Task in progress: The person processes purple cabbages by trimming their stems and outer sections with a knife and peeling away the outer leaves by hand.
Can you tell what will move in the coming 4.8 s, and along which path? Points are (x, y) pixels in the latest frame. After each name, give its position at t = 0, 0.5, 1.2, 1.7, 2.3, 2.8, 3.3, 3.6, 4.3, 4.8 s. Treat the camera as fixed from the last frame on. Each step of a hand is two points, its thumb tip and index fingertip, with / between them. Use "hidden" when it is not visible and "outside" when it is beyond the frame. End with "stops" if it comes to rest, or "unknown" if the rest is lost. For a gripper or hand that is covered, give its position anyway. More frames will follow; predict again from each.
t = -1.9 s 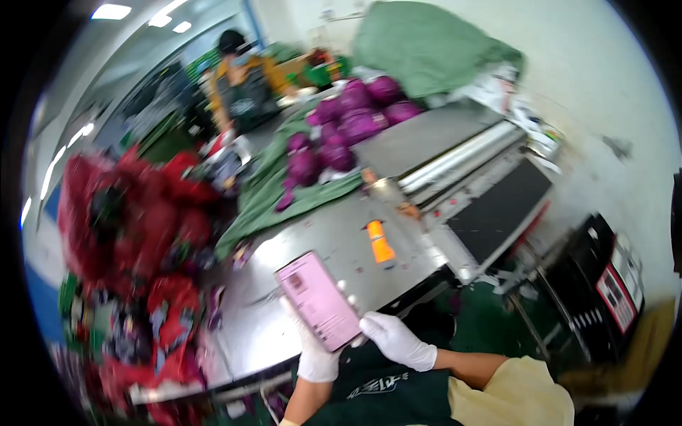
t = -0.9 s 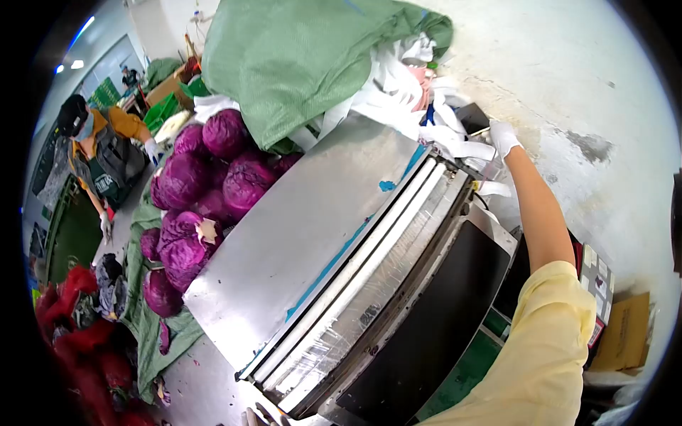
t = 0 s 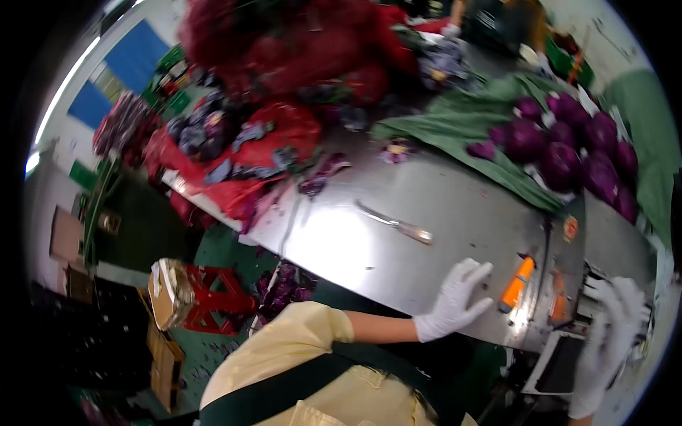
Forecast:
curved steel knife: (394, 223) (397, 216) (404, 214) (404, 217) (422, 200) (419, 231) (411, 267) (390, 262) (382, 263) (389, 254)
purple cabbage head: (214, 130) (214, 130) (238, 106) (261, 122) (358, 228) (374, 239) (359, 252) (369, 260) (368, 262) (365, 252)
left hand: (492, 304)/(494, 269) (259, 207)/(248, 191) (245, 110)/(221, 102) (260, 103)/(256, 100) (342, 228)/(342, 188) (367, 237)/(359, 203) (362, 270)/(351, 217) (372, 274)/(363, 225) (371, 273)/(361, 227) (365, 245)/(351, 208)
right hand: (590, 314)/(592, 292) (412, 232)/(416, 207) (417, 229)/(420, 217) (415, 226)/(419, 212) (396, 204)/(396, 207) (394, 257)/(398, 257) (407, 282)/(415, 275) (399, 284)/(407, 284) (394, 282)/(403, 281) (397, 264)/(400, 258)

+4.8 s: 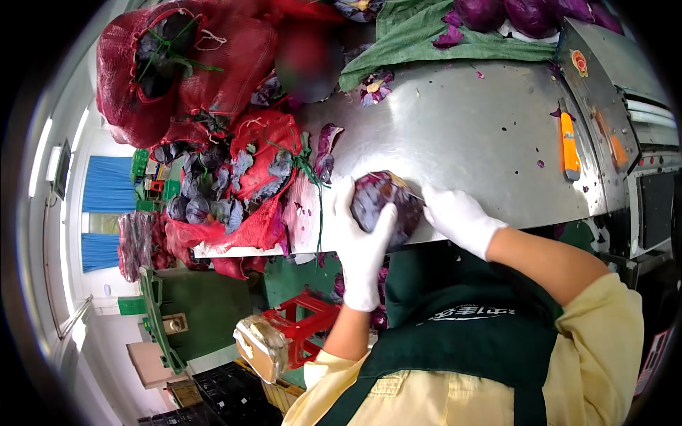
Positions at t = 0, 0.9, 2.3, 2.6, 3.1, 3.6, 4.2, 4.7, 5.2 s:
curved steel knife: (412, 195) hidden (433, 180) (426, 183) (443, 195) (447, 190) (451, 185) (440, 199) (456, 200)
purple cabbage head: (385, 209) (358, 204) (376, 177) (374, 177) (376, 182) (380, 185) (381, 183) (384, 183) (394, 178)
left hand: (379, 202)/(342, 176) (363, 197)/(332, 181) (361, 159)/(352, 140) (364, 158)/(357, 138) (360, 158)/(352, 147) (358, 160)/(356, 148) (361, 158)/(371, 144) (359, 157)/(366, 143) (380, 170)/(374, 139)
right hand: (425, 200)/(425, 193) (417, 188)/(415, 183) (443, 203)/(455, 208) (436, 198)/(446, 200) (449, 214)/(456, 214) (475, 223)/(485, 228) (475, 210)/(485, 211) (452, 219)/(462, 224) (462, 223)/(473, 229)

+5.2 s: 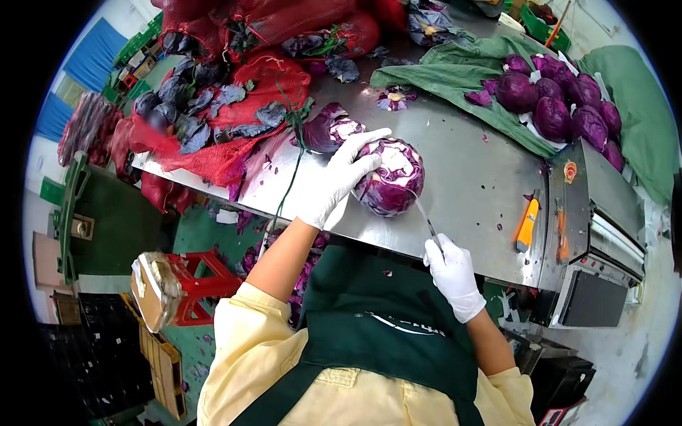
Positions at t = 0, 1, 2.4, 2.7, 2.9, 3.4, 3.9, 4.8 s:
curved steel knife: (427, 220) (429, 198) (423, 208) (425, 231) (426, 222) (436, 240) hidden hidden
purple cabbage head: (388, 177) (383, 179) (385, 173) (382, 175) (383, 175) (379, 173) (381, 183) (372, 201)
left hand: (381, 164)/(388, 136) (369, 166)/(385, 138) (379, 157)/(370, 131) (374, 158)/(368, 130) (375, 151)/(368, 136) (369, 151)/(369, 133) (374, 173)/(367, 142) (372, 213)/(342, 172)
right hand: (426, 241)/(429, 251) (433, 217)/(437, 223) (422, 225)/(424, 236) (426, 246)/(429, 254) (427, 246)/(428, 254) (440, 257)/(441, 269) (413, 209)/(419, 180) (423, 192)/(432, 169)

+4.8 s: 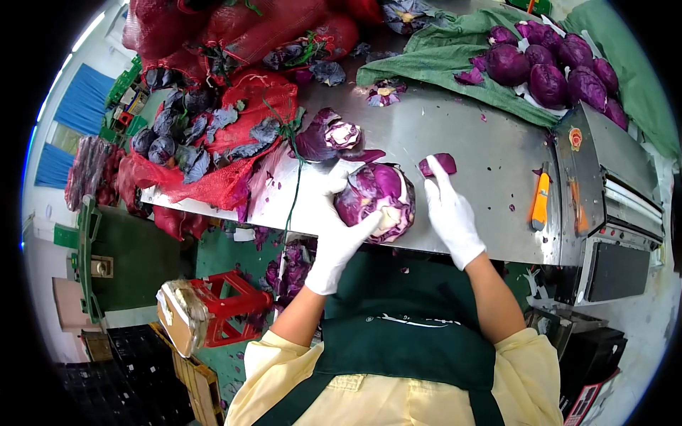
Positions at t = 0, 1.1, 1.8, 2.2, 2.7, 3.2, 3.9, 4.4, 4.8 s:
curved steel knife: hidden (433, 141) (380, 184) (375, 184) (369, 183) (376, 179) (355, 173) (408, 168) (382, 168)
purple cabbage head: (375, 202) (362, 212) (363, 201) (365, 205) (356, 200) (358, 199) (358, 204) (359, 199) (350, 204)
small magenta leaf scrap: hidden (439, 149) (424, 140) stops
large dark purple leaf: hidden hidden (381, 174) (389, 162) (369, 152) stops
left hand: (377, 215)/(340, 178) (357, 233)/(320, 186) (367, 211)/(331, 168) (365, 218)/(332, 173) (362, 207)/(327, 166) (364, 208)/(329, 169) (369, 215)/(331, 170) (357, 206)/(316, 175) (335, 190)/(310, 157)
right hand: (427, 184)/(432, 159) (439, 162)/(446, 131) (395, 204)/(394, 172) (413, 161)/(408, 149) (386, 201)/(383, 168) (390, 179)/(385, 155) (366, 200)/(372, 170) (388, 199)/(404, 170) (373, 194)/(378, 170)

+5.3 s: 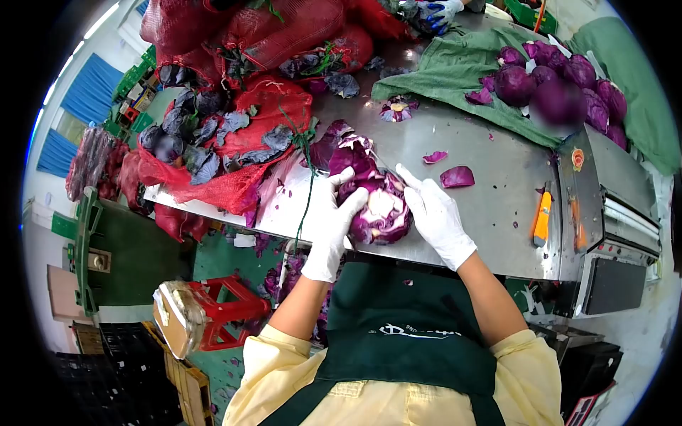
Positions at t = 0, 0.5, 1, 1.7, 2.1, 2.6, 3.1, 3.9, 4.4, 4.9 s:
curved steel knife: (392, 174) (402, 188) (391, 186) (416, 170) (371, 197) (394, 154) (364, 166) (382, 188) (393, 202) (378, 200)
purple cabbage head: (376, 209) (369, 213) (377, 214) (378, 214) (374, 215) (373, 217) (380, 221) (385, 225) (356, 217) (362, 214)
left hand: (362, 191)/(348, 174) (337, 167)/(325, 167) (375, 204)/(352, 180) (381, 210)/(351, 183) (378, 209)/(349, 185) (370, 218)/(343, 188) (392, 229)/(359, 188) (389, 238)/(364, 197) (363, 222)/(329, 178) (370, 219)/(343, 187)
right hand: (405, 196)/(401, 172) (394, 206)/(398, 178) (399, 203)/(397, 174) (422, 177)/(423, 157) (395, 208)/(385, 176) (394, 175)/(398, 151) (376, 189)/(383, 174) (409, 165)/(406, 161) (394, 219)/(395, 194) (385, 210)/(381, 178)

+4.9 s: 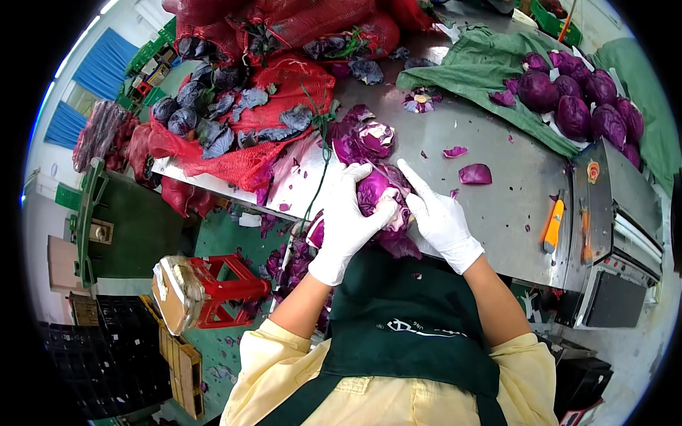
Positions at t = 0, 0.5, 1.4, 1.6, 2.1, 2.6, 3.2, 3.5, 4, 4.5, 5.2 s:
curved steel knife: (400, 186) (413, 138) hidden hidden (377, 183) (379, 180) (382, 205) (374, 202) (387, 185) (413, 157) hidden
purple cabbage head: (383, 199) (389, 201) (372, 199) (370, 209) (369, 205) (369, 205) (349, 210) (355, 214) (345, 213) (373, 188) (384, 196)
left hand: (390, 205)/(365, 170) (396, 212)/(368, 178) (380, 206)/(348, 168) (384, 225)/(340, 169) (379, 228)/(344, 167) (384, 231)/(347, 172) (375, 225)/(314, 187) (383, 226)/(321, 191) (373, 223)/(306, 196) (380, 193)/(342, 160) (394, 207)/(372, 163)
right hand: (406, 197)/(404, 164) (421, 150)/(420, 136) (400, 171)/(398, 159) (409, 161)/(409, 152) (395, 201)/(392, 174) (400, 179)/(401, 169) (379, 216)/(388, 183) (380, 213)/(392, 178) (377, 192)/(394, 166) (402, 174)/(414, 157) (392, 193)/(420, 136)

